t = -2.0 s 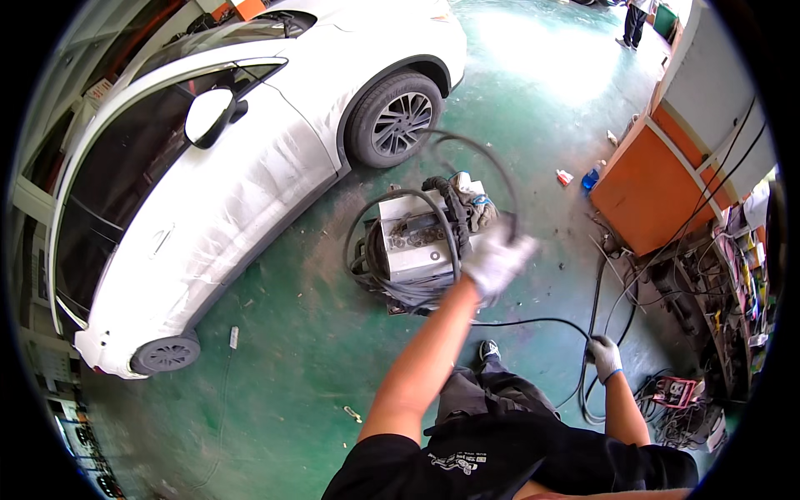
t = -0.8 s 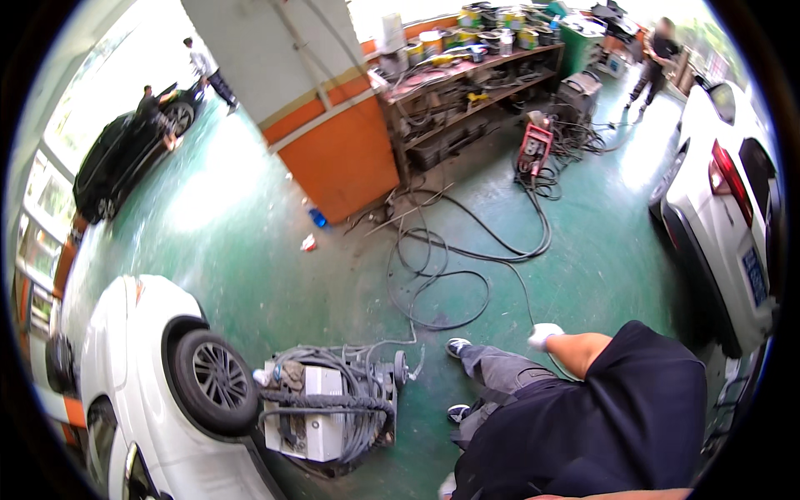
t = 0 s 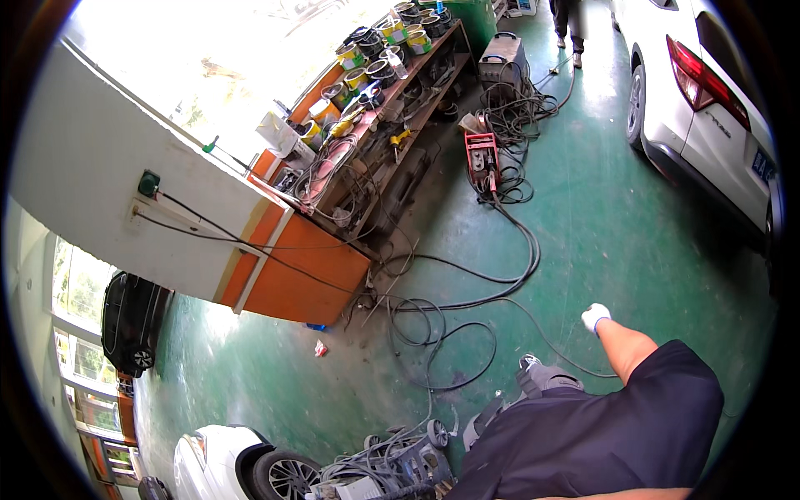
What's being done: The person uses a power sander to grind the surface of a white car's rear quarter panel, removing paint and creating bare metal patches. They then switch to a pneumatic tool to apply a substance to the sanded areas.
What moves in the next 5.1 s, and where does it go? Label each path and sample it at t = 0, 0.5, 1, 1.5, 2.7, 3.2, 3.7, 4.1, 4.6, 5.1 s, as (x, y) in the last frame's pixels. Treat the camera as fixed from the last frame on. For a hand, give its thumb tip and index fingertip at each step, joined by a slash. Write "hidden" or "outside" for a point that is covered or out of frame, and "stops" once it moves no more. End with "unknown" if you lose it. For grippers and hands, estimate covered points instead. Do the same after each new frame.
wheeled welding machine: (381, 475) (381, 475) (381, 475) (381, 475) (381, 475) (381, 475) (381, 475) (381, 475) (381, 475) (413, 491)
left hand: (455, 462)/(460, 464) (420, 399)/(424, 405) (391, 317)/(394, 321) (462, 386)/(463, 394) (476, 439)/(480, 442) (478, 456)/(480, 457) (643, 396)/(644, 397) (600, 435)/(601, 428) (607, 446)/(605, 439) (563, 459)/(559, 448)
right hand: (586, 316)/(587, 315) (575, 324)/(574, 325) (578, 293)/(578, 295) (586, 254)/(585, 257) (602, 319)/(607, 321) (568, 293)/(575, 293) (457, 294)/(460, 293) (444, 428)/(448, 424) outside outside

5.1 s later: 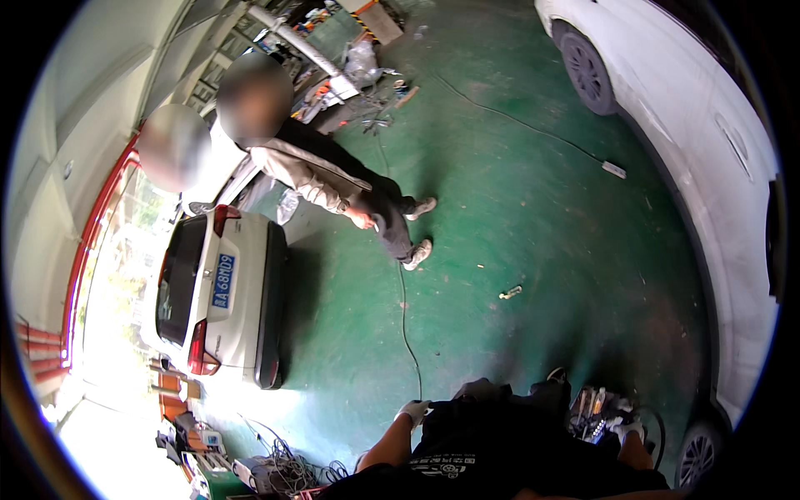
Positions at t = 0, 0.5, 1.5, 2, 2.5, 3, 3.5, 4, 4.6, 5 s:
wheeled welding machine: (610, 422) (606, 425) (593, 447) (603, 422) (616, 411) (628, 406) (634, 391) stops
left hand: (431, 401)/(429, 407) (441, 373)/(436, 380) (375, 113)/(372, 115) (461, 202)/(450, 203) (502, 154)/(496, 157) (541, 120)/(535, 121) (522, 149)/(516, 151) (504, 150)/(498, 153) (490, 172)/(482, 172) (477, 165)/(476, 171)
right hand: (614, 430)/(634, 425) (616, 419)/(630, 415) (598, 399)/(596, 414) (615, 355)/(607, 374) (631, 311)/(632, 331) (651, 302)/(654, 312) (662, 324)/(665, 352) (673, 319)/(665, 349) (611, 317)/(627, 331) (596, 321)/(606, 338)

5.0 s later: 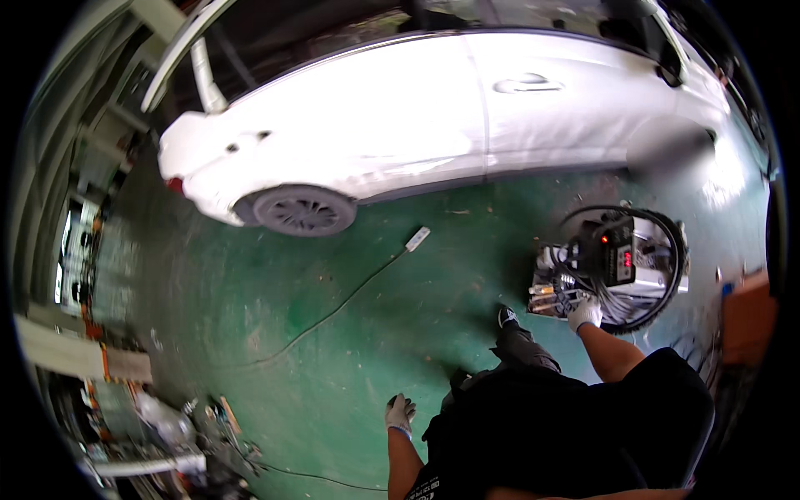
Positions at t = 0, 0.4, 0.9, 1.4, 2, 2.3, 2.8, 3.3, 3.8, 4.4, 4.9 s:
blue and black corded power sander: hidden hidden hidden hidden outside outside outside (244, 474) (247, 401) (322, 310) (304, 261)
left hand: (400, 396)/(400, 397) (428, 468)/(435, 471) (433, 450)/(440, 447) (485, 452)/(491, 453) (378, 485)/(388, 484) outside outside (242, 481)/(242, 469) (280, 417)/(282, 395) (359, 357)/(353, 346) (343, 317)/(344, 303)
right hand: (572, 311)/(583, 302) (513, 327)/(520, 318) (478, 293)/(478, 288) (365, 333)/(368, 333) (451, 337)/(454, 336) (431, 352)/(429, 353) (459, 342)/(456, 341) (477, 372)/(482, 371) (366, 342)/(368, 347) (404, 200)/(396, 211) (470, 240)/(467, 241)

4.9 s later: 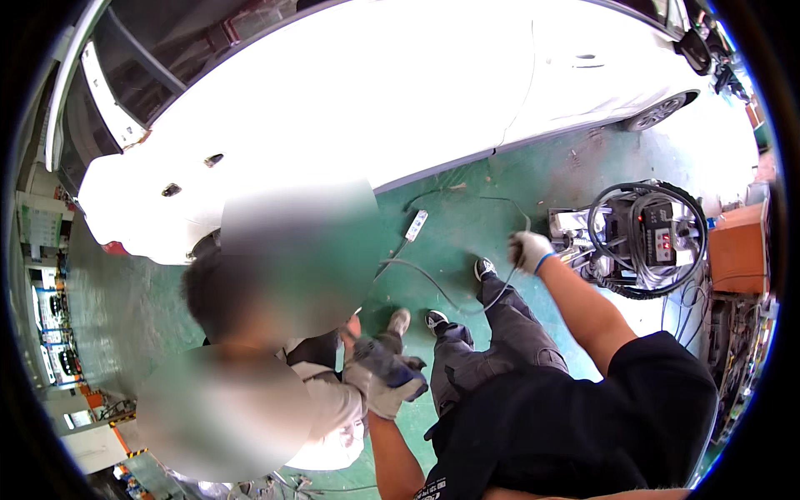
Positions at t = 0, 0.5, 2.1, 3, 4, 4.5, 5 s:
blue and black corded power sander: (385, 365) (447, 289) (434, 302) (428, 297) (427, 297) (458, 270) (525, 211)
left hand: (421, 383)/(411, 362) (468, 316)/(460, 311) (440, 292)/(438, 292) (435, 285)/(428, 288) (436, 285)/(428, 290) (465, 300)/(466, 291) (466, 248)/(472, 261)
right hand: (514, 237)/(511, 240) (489, 241)/(486, 240) (465, 198)/(469, 198) (426, 222)/(434, 221) (421, 225)/(424, 219) (479, 293)/(475, 280) (456, 273)/(465, 278)

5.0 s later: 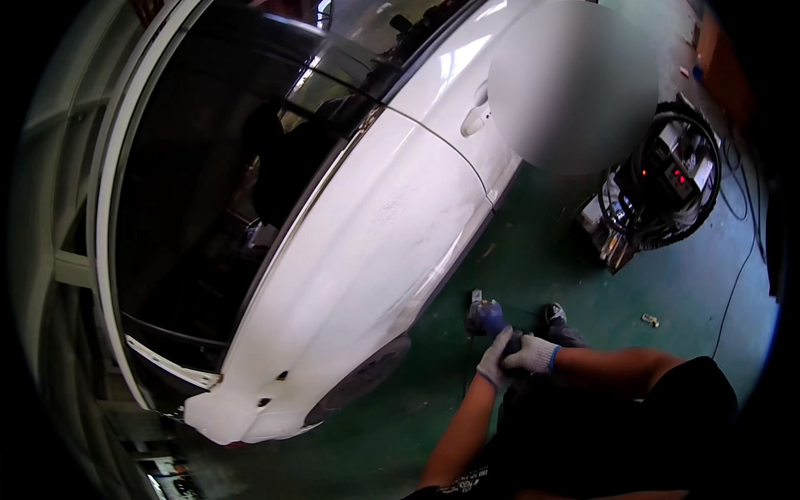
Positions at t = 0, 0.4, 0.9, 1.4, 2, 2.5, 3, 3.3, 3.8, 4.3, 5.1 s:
blue and black corded power sander: (500, 335) (509, 312) (489, 305) (464, 289) (412, 242) (402, 262) (428, 249) (450, 218) (430, 225) (444, 233) (449, 237)
left hand: (506, 332)/(518, 335) (516, 300)/(520, 311) (406, 277)/(389, 230) (387, 297)/(393, 251) (301, 290)/(280, 245) (300, 290)/(282, 245) (301, 289)/(285, 246) (309, 288)/(293, 247) (316, 284)/(304, 243) stops
right hand: (503, 363)/(519, 354) (517, 355)/(530, 314) (482, 304)/(478, 303) (450, 308)/(453, 307) (413, 271)/(430, 255) (410, 292)/(422, 270) (421, 272)/(437, 257) (437, 246)/(448, 235) (435, 249)/(447, 229) (431, 260)/(440, 244) (447, 257)/(452, 251)

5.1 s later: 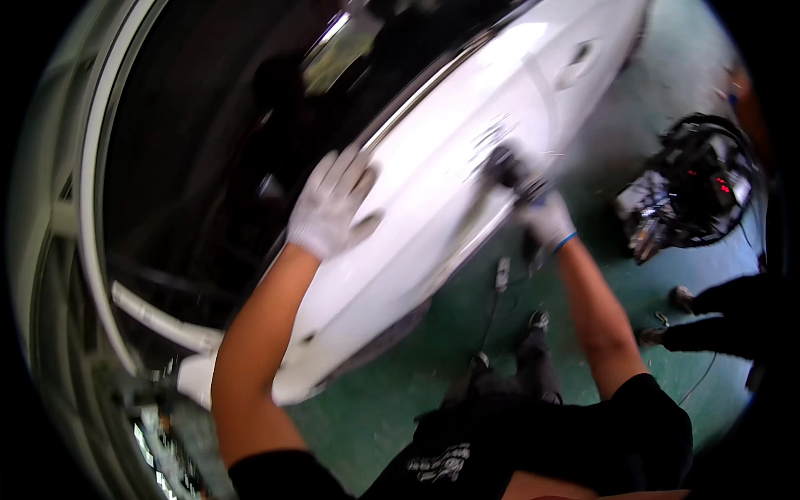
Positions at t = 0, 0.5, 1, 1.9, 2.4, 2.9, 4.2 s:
blue and black corded power sander: (522, 187) (535, 210) (569, 327) (448, 412) (360, 434) (294, 401) (301, 391)
left hand: (379, 212)/(371, 166) (387, 199)/(382, 153) (443, 291)/(422, 264) (199, 386)/(185, 381) (224, 378)/(207, 366) (219, 380)/(210, 374) (216, 381)/(207, 372)
right hand: (519, 209)/(523, 204) (528, 221)/(532, 216) (578, 303)/(572, 312) (445, 409)/(447, 409) (353, 437)/(360, 432) (289, 410)/(299, 404) (295, 401)/(308, 393)

